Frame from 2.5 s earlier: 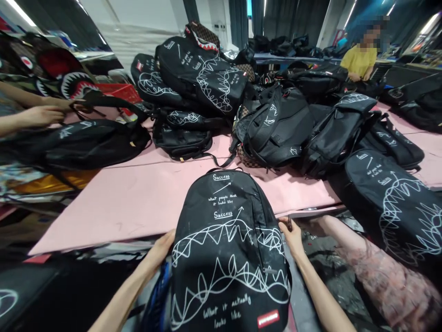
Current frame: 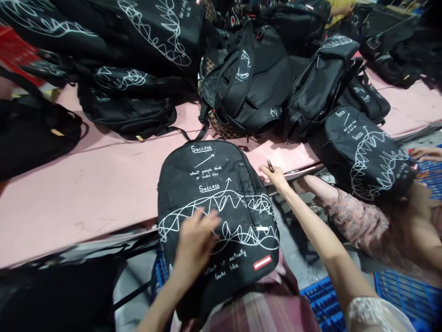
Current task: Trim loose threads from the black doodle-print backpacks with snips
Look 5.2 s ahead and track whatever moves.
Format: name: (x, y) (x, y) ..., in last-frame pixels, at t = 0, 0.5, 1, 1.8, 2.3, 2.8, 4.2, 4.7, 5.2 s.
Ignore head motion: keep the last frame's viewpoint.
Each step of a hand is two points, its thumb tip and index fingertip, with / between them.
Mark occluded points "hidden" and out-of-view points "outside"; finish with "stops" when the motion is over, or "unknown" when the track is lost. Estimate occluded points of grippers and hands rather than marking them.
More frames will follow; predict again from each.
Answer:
black doodle-print backpack: (218, 226) (221, 237) (211, 273) (197, 277) (191, 270) (195, 268) (195, 271) (157, 288) (196, 239)
small dark thread snips: (270, 167) (284, 208) (271, 217) (212, 257) (233, 253) (224, 305) (238, 302) (232, 196) (258, 207)
left hand: (212, 236)/(217, 223) (156, 230)/(152, 235) (206, 200)/(218, 202) (209, 218)/(202, 188) (190, 331)/(183, 286) (176, 309)/(188, 303) (203, 306)/(192, 306) outside/(60, 319) (147, 264)/(153, 260)
right hand: (261, 169)/(260, 171) (273, 208)/(271, 204) unknown

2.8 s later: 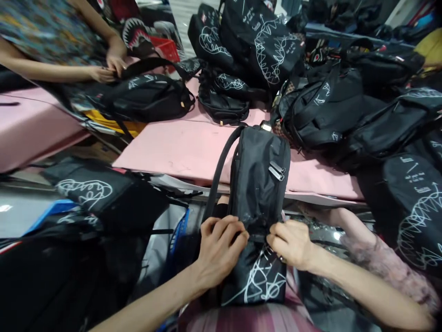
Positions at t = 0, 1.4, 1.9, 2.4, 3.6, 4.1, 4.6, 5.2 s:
black doodle-print backpack: (257, 217) (255, 220) (212, 224) (249, 204) (262, 184) (266, 198) (274, 203) (271, 214)
small dark thread snips: (272, 251) (282, 254) (277, 189) (318, 196) hidden hidden (304, 223) (292, 260)
left hand: (241, 234)/(247, 236) (255, 245)/(247, 240) (164, 216)/(166, 209) (202, 208)/(206, 208) (265, 204)/(290, 189) (276, 195)/(299, 188) (271, 245)/(268, 222) (266, 244)/(268, 249)
right hand: (273, 238)/(271, 244) (269, 245)/(262, 249) (272, 186)/(269, 187) (306, 191)/(299, 176) unknown

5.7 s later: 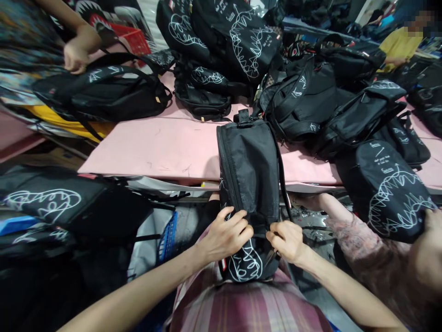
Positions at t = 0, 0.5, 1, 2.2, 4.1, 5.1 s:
black doodle-print backpack: (249, 201) (247, 196) (251, 198) (246, 128) (191, 118) (193, 160)
small dark thread snips: (272, 231) (269, 223) (266, 215) (322, 134) hidden (315, 103)
left hand: (248, 230)/(246, 232) (244, 226)/(247, 230) (239, 200)/(244, 188) (236, 154)/(233, 142) (200, 26)/(213, 22) outside
right hand: (270, 233)/(268, 238) (269, 231)/(268, 237) (271, 212)/(265, 206) (297, 122)/(294, 99) (239, 77)/(241, 83) (318, 94)/(301, 96)

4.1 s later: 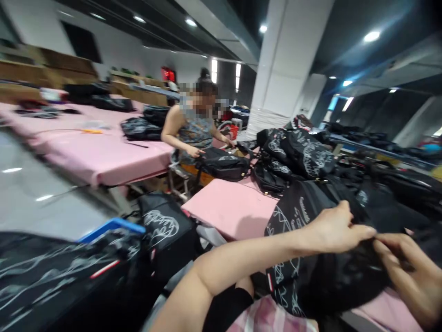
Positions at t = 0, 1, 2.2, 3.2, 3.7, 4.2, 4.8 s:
black doodle-print backpack: (331, 247) (358, 296) (353, 274) (349, 269) (345, 265) (344, 264) (356, 275)
small dark thread snips: hidden (437, 281) (428, 236) (359, 199) (366, 201) (398, 221) (392, 224)
left hand: (378, 237)/(357, 210) (357, 218)/(353, 216) (391, 288)/(382, 251) (391, 293)/(386, 259) (340, 200)/(328, 205) (342, 201)/(326, 208) (416, 276)/(397, 265)
right hand: (378, 247)/(373, 244) (438, 275)/(421, 269) (402, 226)/(387, 231) (347, 202)/(348, 210) (355, 204)/(355, 211) (386, 229)/(390, 235) (380, 228)/(388, 238)

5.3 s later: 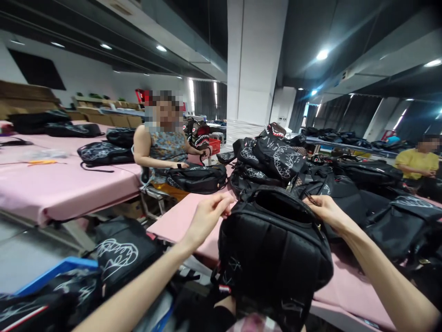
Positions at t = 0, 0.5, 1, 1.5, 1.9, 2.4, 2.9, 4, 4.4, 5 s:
black doodle-print backpack: (275, 254) (273, 250) (260, 253) (272, 252) (281, 258) (282, 253) (303, 309) (265, 289) (265, 293) (266, 294)
small dark thread snips: (313, 201) (333, 193) (328, 197) (323, 202) (333, 207) (346, 213) (360, 220) (281, 280) (279, 281) (268, 273)
left hand: (234, 198)/(235, 206) (244, 212)/(246, 215) (227, 195)/(230, 217) (261, 217)/(261, 217) (267, 220)/(263, 212) (265, 224)/(262, 219) (291, 203)/(295, 199) (255, 277)/(254, 265) (257, 273)/(257, 277) (260, 267)/(255, 274)
right hand: (300, 205)/(305, 212) (315, 196)/(322, 184) (276, 215)/(272, 201) (314, 204)/(319, 196) (321, 254)/(312, 255) (305, 258)/(308, 265) (345, 215)/(339, 221) (279, 278)/(275, 274) (277, 284)/(280, 273) (271, 275)/(270, 273)

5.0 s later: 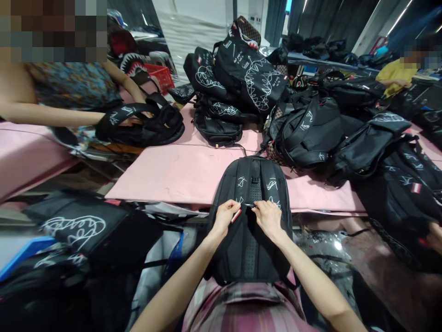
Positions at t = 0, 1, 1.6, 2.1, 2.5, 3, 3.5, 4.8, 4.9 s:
small dark thread snips: (251, 206) (247, 207) (246, 215) (253, 211) (245, 197) (242, 194) stops
left hand: (242, 204)/(238, 210) (224, 208)/(222, 209) (221, 216)/(222, 220) (232, 226)/(230, 217) (215, 223)/(217, 212) stops
right hand: (253, 207)/(253, 205) (244, 211)/(248, 209) (250, 216)/(251, 215) (251, 213)/(248, 206) (240, 200)/(238, 199) (237, 197)/(234, 196) stops

